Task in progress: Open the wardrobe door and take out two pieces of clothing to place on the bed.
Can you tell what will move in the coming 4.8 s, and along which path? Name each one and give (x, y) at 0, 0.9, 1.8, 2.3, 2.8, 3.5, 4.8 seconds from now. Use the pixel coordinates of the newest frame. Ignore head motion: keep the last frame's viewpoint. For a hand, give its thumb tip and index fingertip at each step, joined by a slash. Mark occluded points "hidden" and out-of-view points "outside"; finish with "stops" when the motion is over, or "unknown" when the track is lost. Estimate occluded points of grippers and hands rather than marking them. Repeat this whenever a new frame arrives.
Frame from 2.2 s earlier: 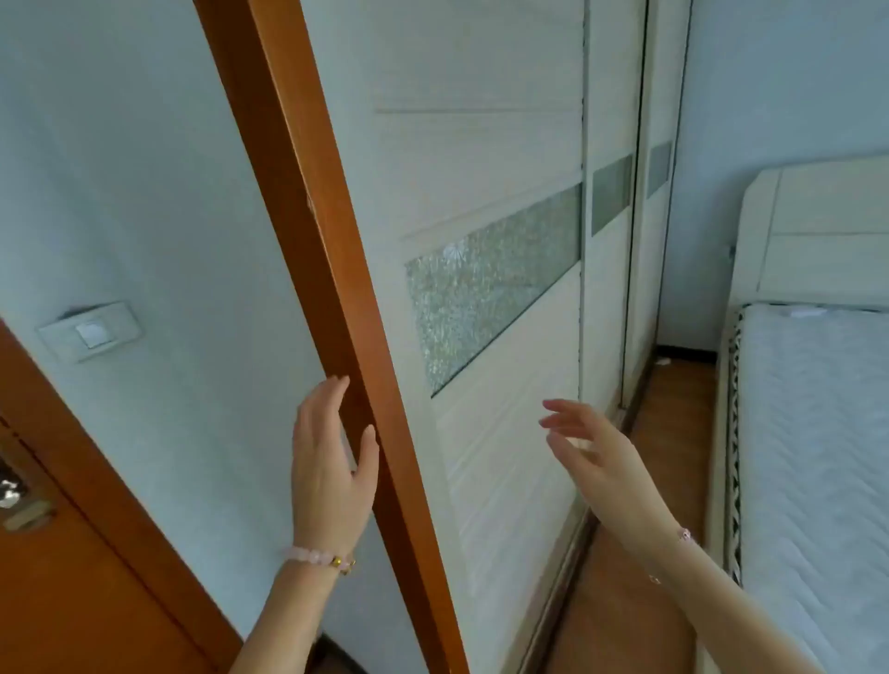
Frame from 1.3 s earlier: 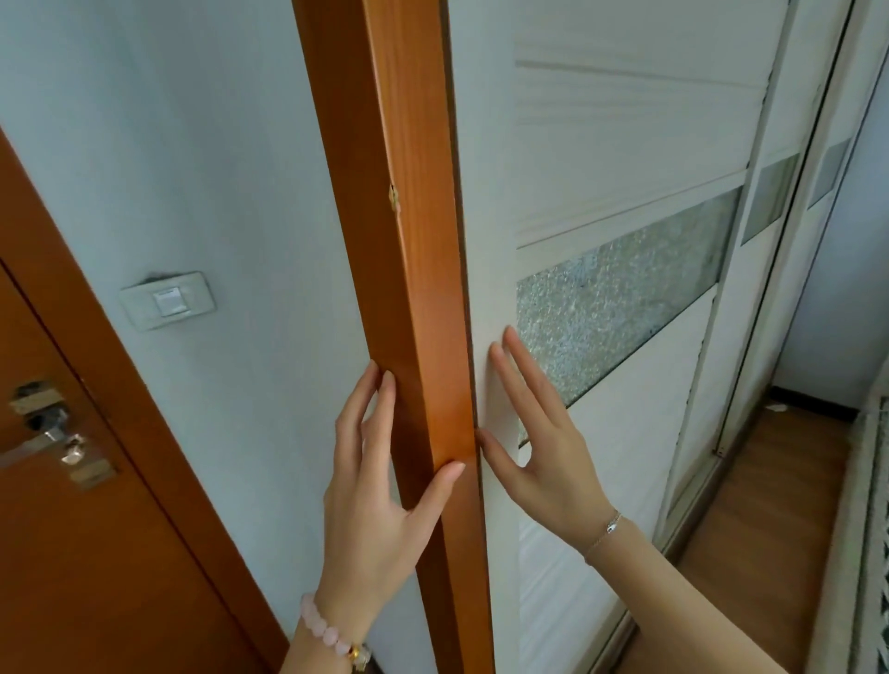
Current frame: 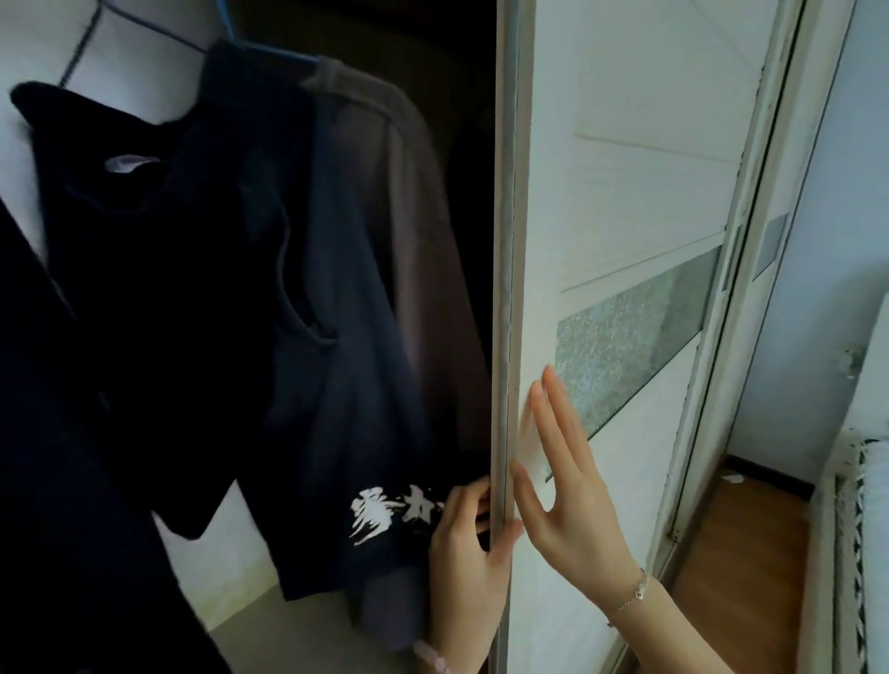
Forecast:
white sliding wardrobe door with glass strip: (639, 331) (739, 267) (731, 322) stops
gray cat-print T-shirt on blue hanger: (424, 278) (424, 278) (424, 278) (424, 278) (379, 227) (390, 179) (461, 424)
black trousers on purple hanger: hidden (549, 307) (549, 307) (515, 245) (517, 234) (520, 210) (542, 376)
left hand: (546, 523)/(517, 470) (672, 379)/(643, 375) (602, 264)/(604, 243) (386, 83)/(341, 34) (330, 109)/(336, 97) (353, 31)/(346, 36) (463, 357)/(443, 317)
right hand: (514, 457)/(529, 380) (638, 352)/(666, 297) (605, 211)/(607, 172) (514, 140)/(509, 129) (524, 152)/(514, 135) (532, 95)/(531, 87) (568, 321)/(552, 296)

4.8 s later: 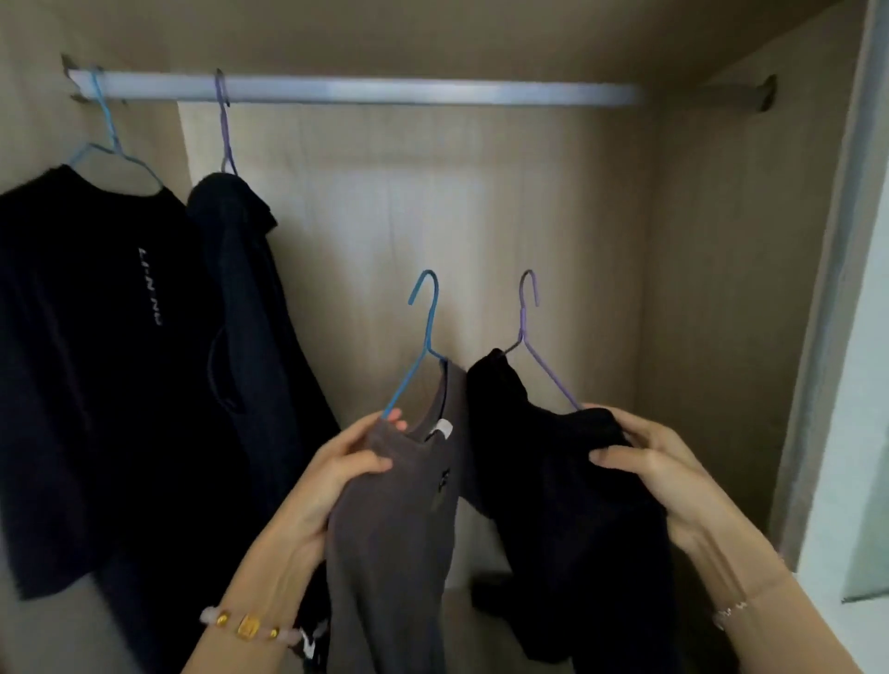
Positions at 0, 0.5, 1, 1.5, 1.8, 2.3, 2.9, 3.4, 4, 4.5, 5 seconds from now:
gray cat-print T-shirt on blue hanger: (396, 549) outside outside outside outside outside hidden hidden hidden hidden hidden
black trousers on purple hanger: (583, 528) outside outside outside hidden hidden hidden hidden hidden hidden hidden
left hand: (389, 473)/(404, 418) outside/(364, 624) outside/(355, 643) outside outside unknown
right hand: (590, 466)/(566, 425) (574, 668)/(563, 605) outside unknown

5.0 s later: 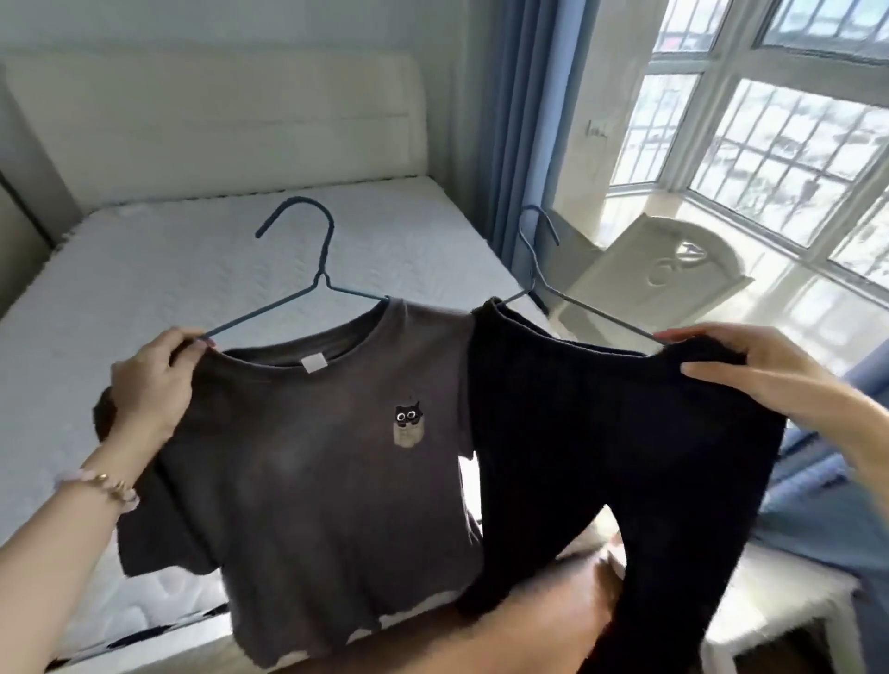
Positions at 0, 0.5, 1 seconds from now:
gray cat-print T-shirt on blue hanger: (326, 493) (315, 387) (323, 364)
black trousers on purple hanger: (625, 452) (524, 305) (461, 313)
left hand: (203, 339)/(213, 341) (198, 264)/(205, 265) (259, 304)/(264, 309)
right hand: (670, 365)/(652, 337) (550, 221)/(531, 210) (473, 272)/(458, 264)

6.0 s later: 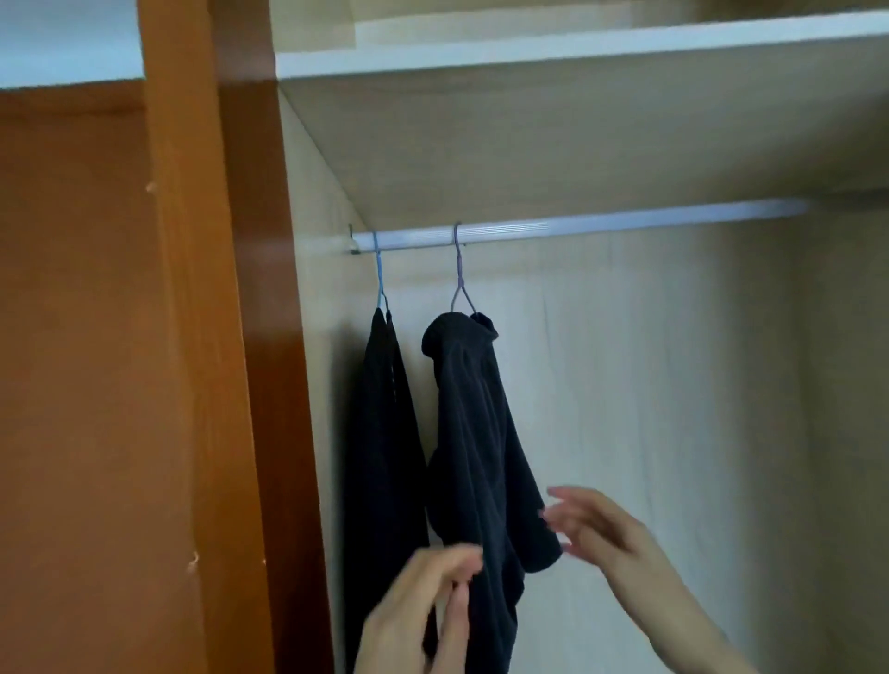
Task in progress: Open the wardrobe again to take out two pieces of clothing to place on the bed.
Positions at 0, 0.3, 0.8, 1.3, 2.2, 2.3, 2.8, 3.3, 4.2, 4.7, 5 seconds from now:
black Li-Ning T-shirt on blue hanger: (382, 486) (394, 484) (394, 450) (397, 448) outside outside outside outside hidden hidden hidden
navy shorts with white print on purple hanger: (479, 466) (485, 469) (491, 442) (489, 432) outside outside outside outside hidden hidden hidden

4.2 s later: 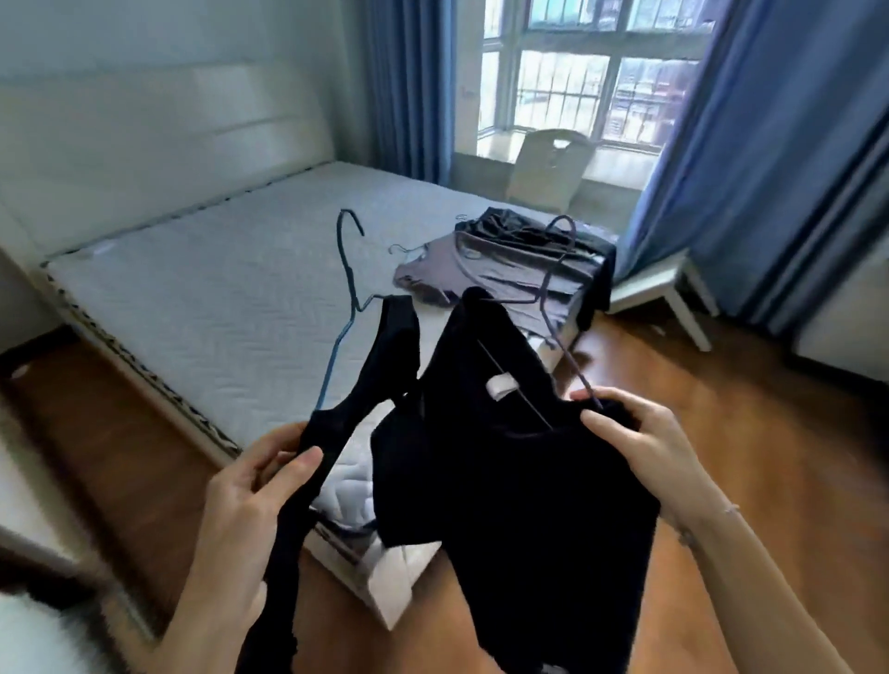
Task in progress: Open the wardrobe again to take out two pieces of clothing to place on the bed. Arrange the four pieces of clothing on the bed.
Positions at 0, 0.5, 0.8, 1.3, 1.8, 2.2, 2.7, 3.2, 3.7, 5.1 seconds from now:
black Li-Ning T-shirt on blue hanger: (306, 500) (610, 526) (549, 452) (455, 381) (430, 348) (400, 358) (348, 400) (356, 419) (370, 406) (373, 431)
navy shorts with white print on purple hanger: (528, 507) (797, 585) (761, 449) (573, 312) (498, 294) (467, 301) (430, 324) (437, 342) (448, 335) (448, 335)
left hand: (319, 449)/(330, 431) (637, 487)/(588, 449) (470, 396)/(488, 385) (373, 371)/(379, 362) (340, 338)/(344, 335) (300, 344)/(299, 346) (256, 385)/(256, 387) (269, 401)/(268, 400) (315, 388)/(315, 388) (378, 499)/(367, 514)
right hand: (573, 414)/(559, 397) (808, 492)/(791, 479) (738, 375)/(729, 371) (576, 258)/(573, 257) (480, 232)/(479, 232) (437, 245)/(436, 243) (396, 279)/(396, 278) (398, 294)/(394, 293) (413, 308)/(410, 312) (431, 406)/(435, 407)

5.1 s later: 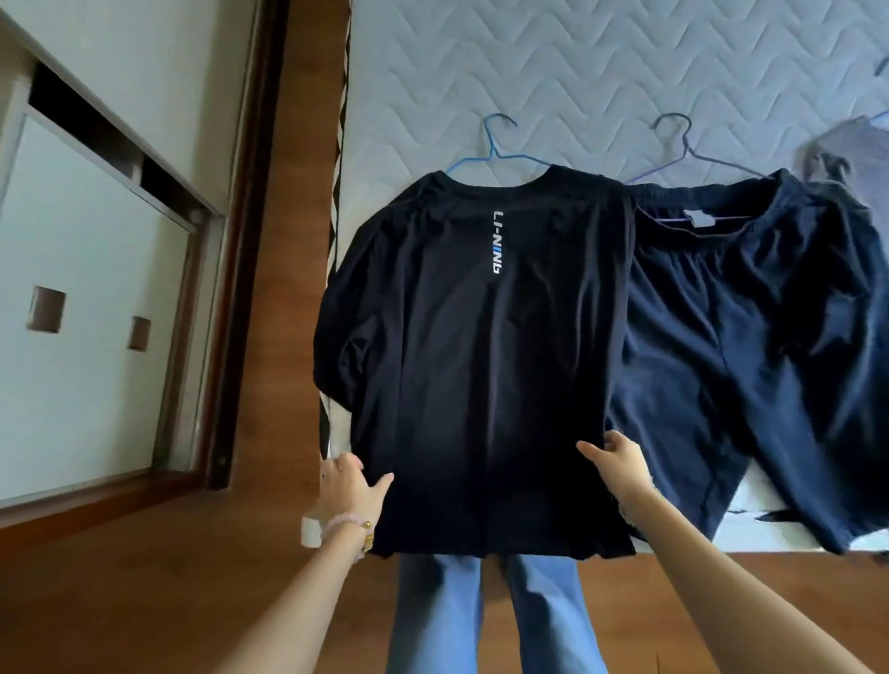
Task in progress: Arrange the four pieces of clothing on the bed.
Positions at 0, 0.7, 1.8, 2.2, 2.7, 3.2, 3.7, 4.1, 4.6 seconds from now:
black Li-Ning T-shirt on blue hanger: (479, 368) (486, 397) (477, 381) (472, 369) (457, 364) (457, 364) (452, 365) (445, 366) (452, 362)
left hand: (386, 473)/(362, 471) (340, 528)/(329, 521) (319, 346)/(329, 350) (267, 309)/(271, 307) (261, 245)/(258, 239) (471, 234)/(479, 221) (552, 213)/(559, 204) (533, 199)/(530, 201) (536, 187)/(532, 191)
right hand: (577, 443)/(582, 445) (662, 551)/(675, 556) (397, 236)/(386, 223) (395, 213)/(396, 214) (378, 187)/(367, 165) (634, 269)/(642, 261) (609, 285)/(604, 274) (601, 284)/(615, 304) (600, 266)/(603, 248)

